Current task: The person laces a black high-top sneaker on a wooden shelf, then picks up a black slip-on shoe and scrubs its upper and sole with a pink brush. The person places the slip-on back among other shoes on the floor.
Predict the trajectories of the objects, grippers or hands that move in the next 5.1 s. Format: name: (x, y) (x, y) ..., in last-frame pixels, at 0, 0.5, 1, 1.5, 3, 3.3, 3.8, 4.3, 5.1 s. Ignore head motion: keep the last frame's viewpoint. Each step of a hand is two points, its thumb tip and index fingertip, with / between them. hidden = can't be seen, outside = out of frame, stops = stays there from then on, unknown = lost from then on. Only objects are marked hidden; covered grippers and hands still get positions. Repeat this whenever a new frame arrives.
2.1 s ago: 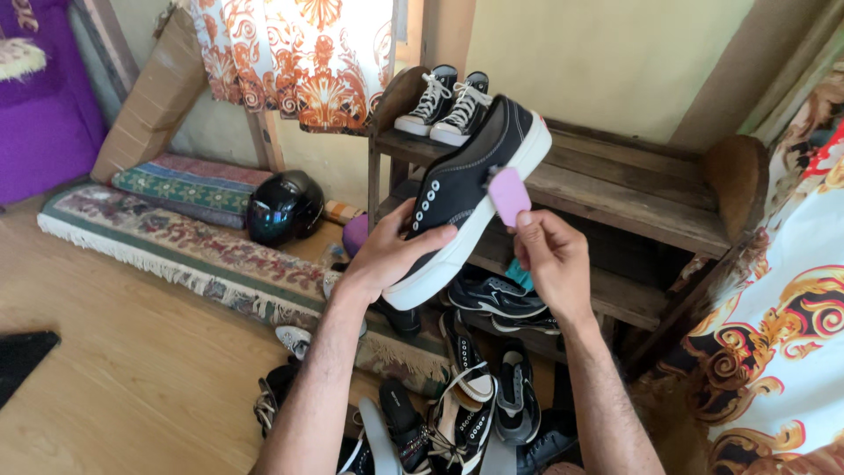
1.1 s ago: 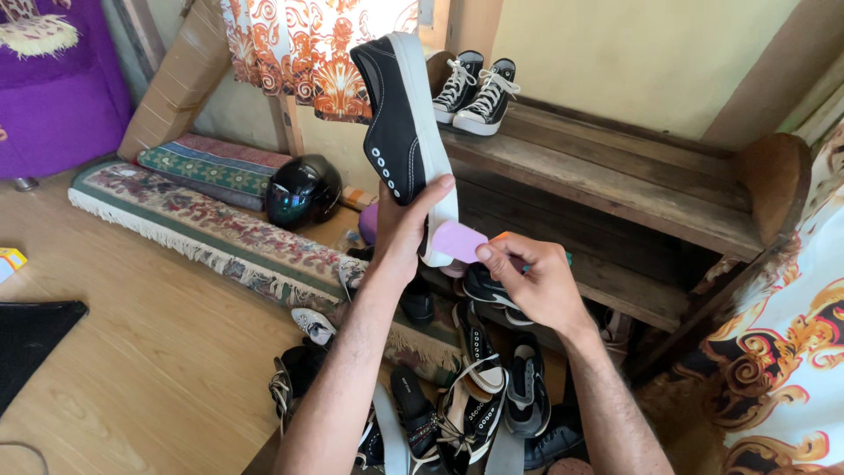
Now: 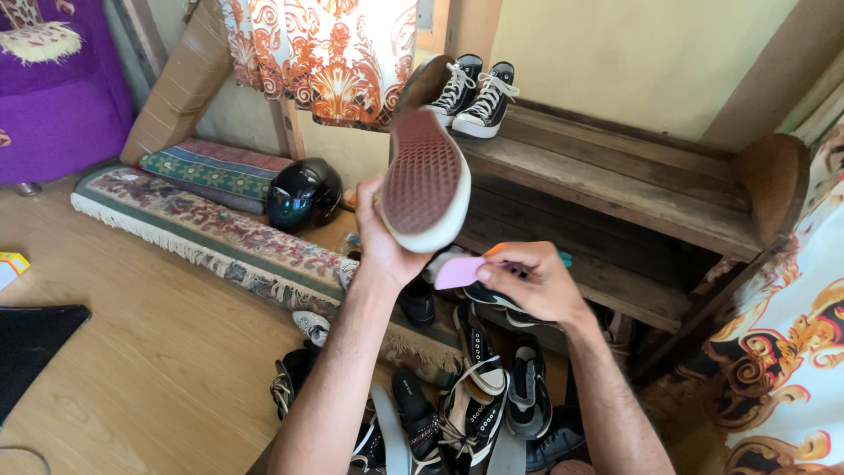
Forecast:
black laceless canvas sneaker with white sole: (425, 178) (453, 203) (453, 203) (450, 250) (484, 262) (487, 272) (482, 278) (457, 229) (426, 210)
pink scrub brush: (460, 272) (494, 257) (512, 238) (534, 223) (572, 176) (572, 183) (567, 189) (527, 186) (492, 207)
left hand: (377, 180)/(425, 175) (406, 192)/(453, 190) (406, 198)/(456, 198) (413, 261)/(462, 244) (459, 319)/(480, 244) (459, 322)/(479, 258) (459, 303)/(489, 255) (452, 266)/(437, 195) (426, 248)/(408, 180)
right hand: (482, 273)/(480, 269) (509, 260)/(504, 267) (529, 243)/(522, 257) (547, 229)/(540, 241) (555, 208)/(534, 199) (548, 217)/(529, 202) (543, 223)/(523, 210) (538, 206)/(528, 231) (505, 225)/(501, 242)

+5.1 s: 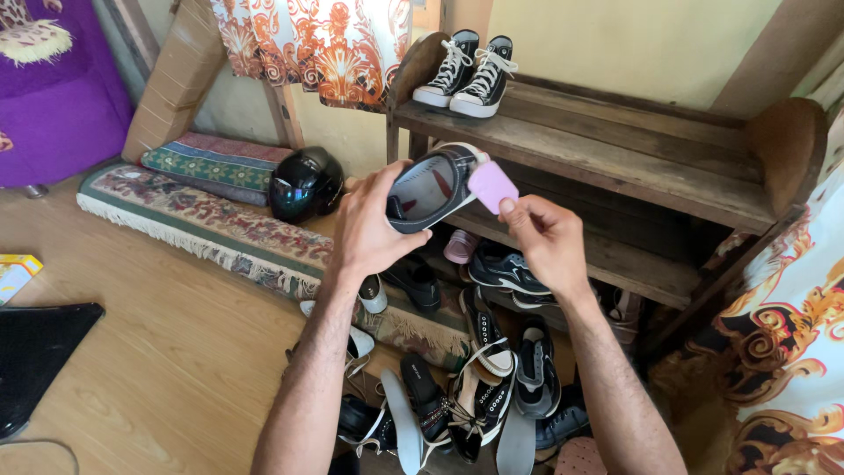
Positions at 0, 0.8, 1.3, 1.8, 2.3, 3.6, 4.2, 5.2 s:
black laceless canvas sneaker with white sole: (425, 193) (408, 192) (370, 177) (391, 183) (389, 183) (474, 255) (478, 264) (453, 319)
pink scrub brush: (493, 187) (527, 176) (500, 199) (488, 195) (543, 189) (577, 178) (550, 188) (519, 189)
left hand: (425, 233)/(404, 162) (412, 232)/(418, 165) (398, 209)/(399, 158) (417, 207)/(446, 189) (396, 228)/(402, 160) (489, 271)/(495, 237) (453, 296)/(482, 281) (459, 281)/(459, 280)
right hand: (507, 207)/(502, 224) (542, 196)/(538, 203) (518, 212)/(520, 221) (506, 210)/(509, 222) (561, 206)/(567, 213) (523, 212)/(524, 202) (509, 224)/(519, 211) (500, 212)/(496, 208)

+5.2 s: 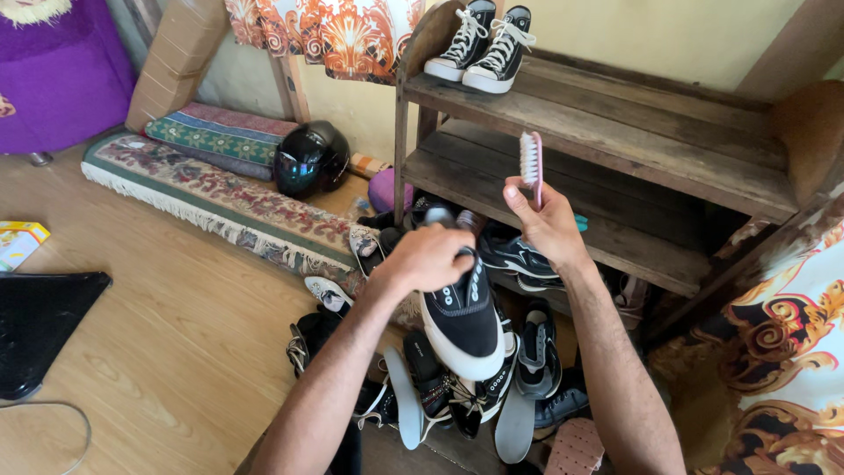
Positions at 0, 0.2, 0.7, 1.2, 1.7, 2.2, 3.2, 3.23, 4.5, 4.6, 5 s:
black laceless canvas sneaker with white sole: (459, 301) (461, 281) (436, 261) (431, 257) (427, 258) (420, 257) (436, 283) (436, 283) (426, 290) (425, 290) (443, 272)
pink scrub brush: (531, 169) (513, 173) (448, 241) (457, 240) (464, 247) (452, 251) (463, 263) (464, 260) (466, 267) (469, 260) (494, 208)
left hand: (466, 262)/(466, 262) (454, 235)/(452, 233) (426, 210)/(425, 210) (422, 207)/(416, 207) (418, 205)/(413, 206) (412, 206)/(407, 209) (440, 231)/(437, 231) (442, 232)/(439, 231) (441, 226)/(443, 234) (442, 226)/(442, 235) (433, 215)/(424, 229)
right hand: (511, 193)/(506, 189) (522, 186)/(503, 203) (449, 240)/(483, 249) (463, 241)/(489, 249) (471, 245)/(491, 258) (459, 250)/(483, 256) (468, 258)/(490, 261) (470, 253)/(490, 256) (475, 262)/(486, 263) (474, 256)/(487, 258) (506, 208)/(518, 216)

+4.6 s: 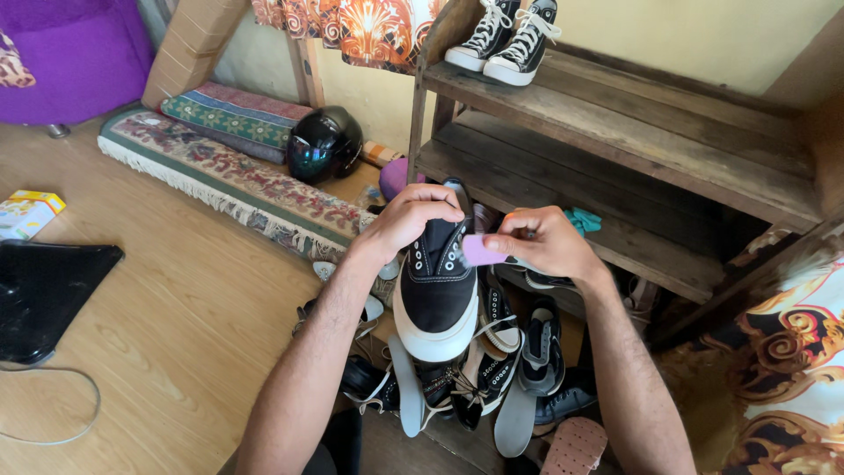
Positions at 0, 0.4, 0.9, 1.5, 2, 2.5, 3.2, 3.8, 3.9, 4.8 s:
black laceless canvas sneaker with white sole: (438, 277) (455, 260) (442, 230) (444, 222) (445, 217) (466, 212) (515, 196) (500, 210) (496, 211) (482, 228)
pink scrub brush: (483, 249) (510, 197) (473, 211) (452, 235) (474, 236) (572, 177) (634, 173) (627, 171) (621, 166) (530, 171)
left hand: (457, 213)/(457, 223) (448, 203)/(438, 216) (424, 177)/(421, 190) (425, 171)/(418, 181) (424, 164)/(415, 174) (437, 160)/(429, 172) (478, 188)/(473, 186) (442, 181)/(431, 182) (444, 190)/(438, 197) (469, 196)/(500, 221)
right hand: (488, 245)/(501, 248) (524, 198)/(534, 207) (483, 216)/(505, 211) (467, 243)/(480, 231) (492, 239)/(497, 229) (532, 202)/(541, 193) (586, 180)/(585, 183) (587, 179)/(582, 196) (582, 178)/(577, 195) (513, 178)/(513, 193)

